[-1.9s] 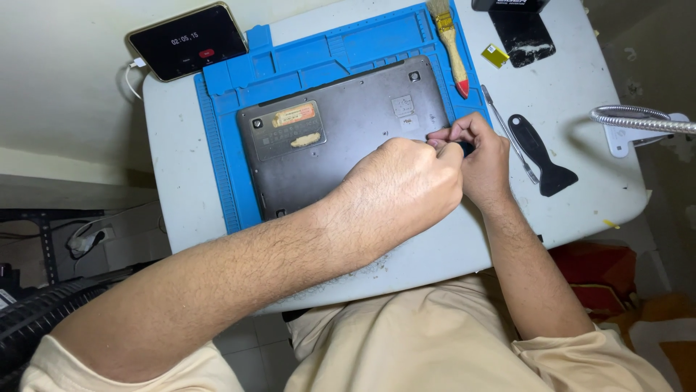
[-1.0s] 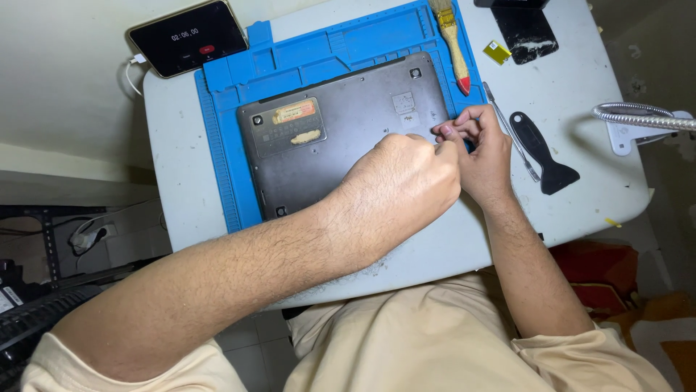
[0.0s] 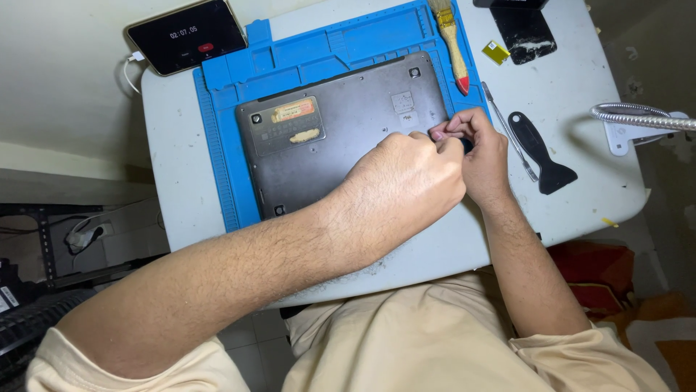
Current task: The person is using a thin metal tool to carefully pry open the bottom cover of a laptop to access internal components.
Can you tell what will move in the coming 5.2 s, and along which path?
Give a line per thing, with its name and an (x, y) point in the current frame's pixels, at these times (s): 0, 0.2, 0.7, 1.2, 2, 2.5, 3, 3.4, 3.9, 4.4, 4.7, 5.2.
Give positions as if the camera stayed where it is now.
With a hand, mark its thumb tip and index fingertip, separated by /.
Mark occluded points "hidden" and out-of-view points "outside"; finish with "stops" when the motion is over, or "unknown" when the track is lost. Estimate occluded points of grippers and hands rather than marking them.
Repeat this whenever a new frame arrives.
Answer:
thin black-handled screwdriver: hidden hidden hidden (361, 147) (329, 117) (330, 118) (334, 125) (336, 127) (335, 126) (338, 129) (340, 130) (414, 143)
cluster of tiny screws: hidden hidden hidden (378, 144) (341, 101) (346, 104) (354, 112) (356, 114) (357, 114) (361, 121) (363, 122) (429, 154)
left hand: (421, 164)/(425, 170) (423, 164)/(426, 172) (412, 169)/(418, 192) (337, 138)/(305, 146) (292, 124)/(296, 146) (307, 131)/(301, 135) (318, 136)/(308, 140) (321, 138)/(310, 142) (319, 138)/(309, 142) (320, 137)/(307, 141) (320, 137)/(310, 139) (396, 121)/(392, 130)
right hand: (435, 135)/(452, 130) (431, 138)/(451, 130) (442, 139)/(449, 132) (454, 118)/(455, 112) (397, 79)/(395, 73) (390, 86)/(393, 87) (362, 112)/(363, 114) (363, 115)/(362, 117) (363, 114)/(366, 107) (370, 119)/(377, 102) (375, 122)/(376, 111) (434, 162)/(447, 139)

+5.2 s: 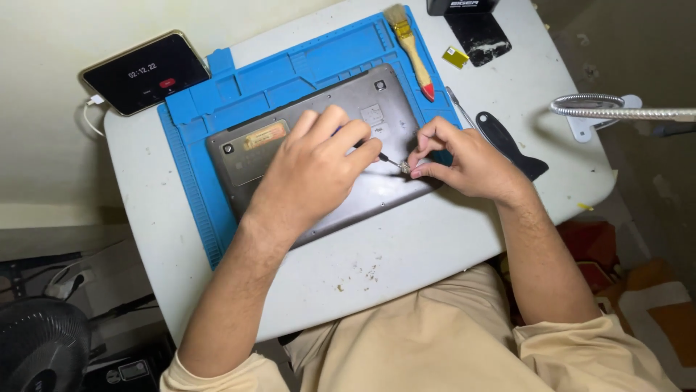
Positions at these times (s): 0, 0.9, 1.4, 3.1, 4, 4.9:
left hand: (367, 144)/(365, 152) (464, 152)/(450, 147) (474, 148)/(471, 152) (474, 146)/(472, 160) (489, 149)/(467, 166) (467, 142)/(456, 160)
right hand: (411, 174)/(420, 152) (444, 176)/(462, 158) (445, 174)/(464, 154) unknown

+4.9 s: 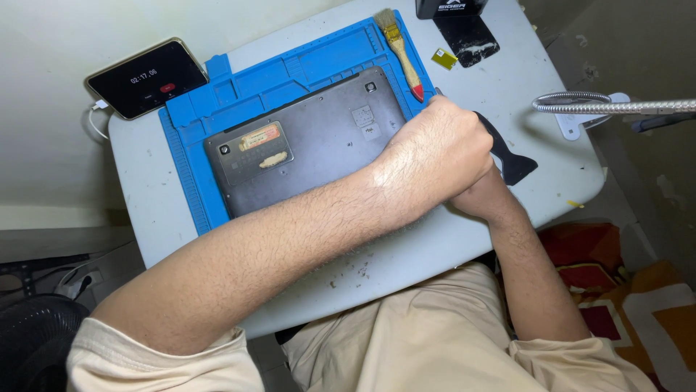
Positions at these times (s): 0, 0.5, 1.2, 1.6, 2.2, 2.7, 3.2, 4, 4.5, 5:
thin black-handled screwdriver: hidden hidden hidden hidden hidden hidden hidden hidden (309, 133) (284, 135)
cluster of tiny screws: hidden hidden hidden hidden hidden hidden hidden hidden (330, 120) (293, 118)
left hand: (455, 143)/(444, 161) (457, 143)/(442, 163) (465, 145)/(454, 162) (465, 141)/(455, 160) (466, 143)/(449, 160) (469, 141)/(456, 159) (469, 148)/(460, 162) (442, 137)/(439, 157) (280, 136)/(266, 155) (253, 148)/(258, 171)

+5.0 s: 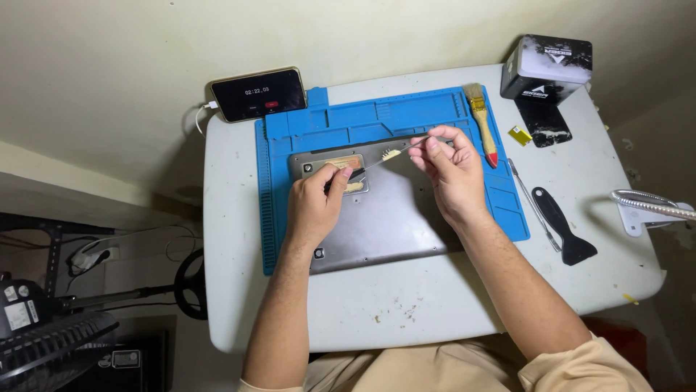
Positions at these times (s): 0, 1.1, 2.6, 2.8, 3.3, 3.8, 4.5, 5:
thin black-handled screwdriver: (374, 164) (387, 179) (385, 178) (386, 182) (386, 189) (385, 190) (393, 195) (237, 124)
cluster of tiny screws: (389, 152) (404, 173) (402, 180) (404, 183) hidden hidden hidden hidden
left hand: (348, 169)/(343, 190) (368, 182)/(356, 192) (368, 181)/(357, 182) (371, 185)/(358, 184) (376, 189)/(363, 189) (375, 190)/(362, 189) (378, 195)/(369, 192) (234, 156)/(252, 162)
right hand: (431, 139)/(432, 134) (411, 166)/(412, 169) (411, 177)/(412, 174) (401, 192)/(403, 158) (402, 191)/(400, 184) (397, 194)/(397, 189) (414, 186)/(413, 180) (372, 149)/(373, 143)

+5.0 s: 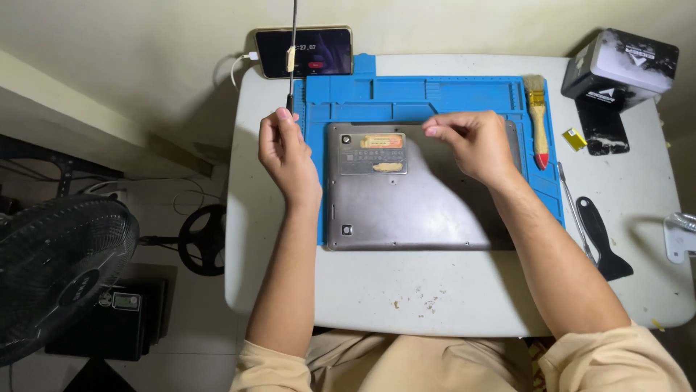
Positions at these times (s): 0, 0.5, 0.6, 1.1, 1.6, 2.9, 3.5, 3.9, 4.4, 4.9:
thin black-handled screwdriver: (291, 78) (291, 75) (294, 76) (295, 74) (249, 80) (314, 171) stops
left hand: (283, 113)/(299, 123) (282, 107)/(296, 116) (283, 107)/(297, 114) (284, 111)/(300, 117) (254, 111)/(271, 98) (382, 247)/(330, 200) (391, 252)/(342, 201) (388, 255)/(348, 224) (390, 256)/(346, 228) (353, 236)/(346, 207)
right hand: (423, 128)/(424, 122) (361, 88)/(359, 84) (361, 89)/(360, 85) (366, 87)/(355, 87) (352, 105)/(363, 119) (478, 264)/(514, 181) (480, 258)/(512, 181) (479, 258)/(511, 183) (484, 254)/(518, 197) (500, 244)/(503, 215)

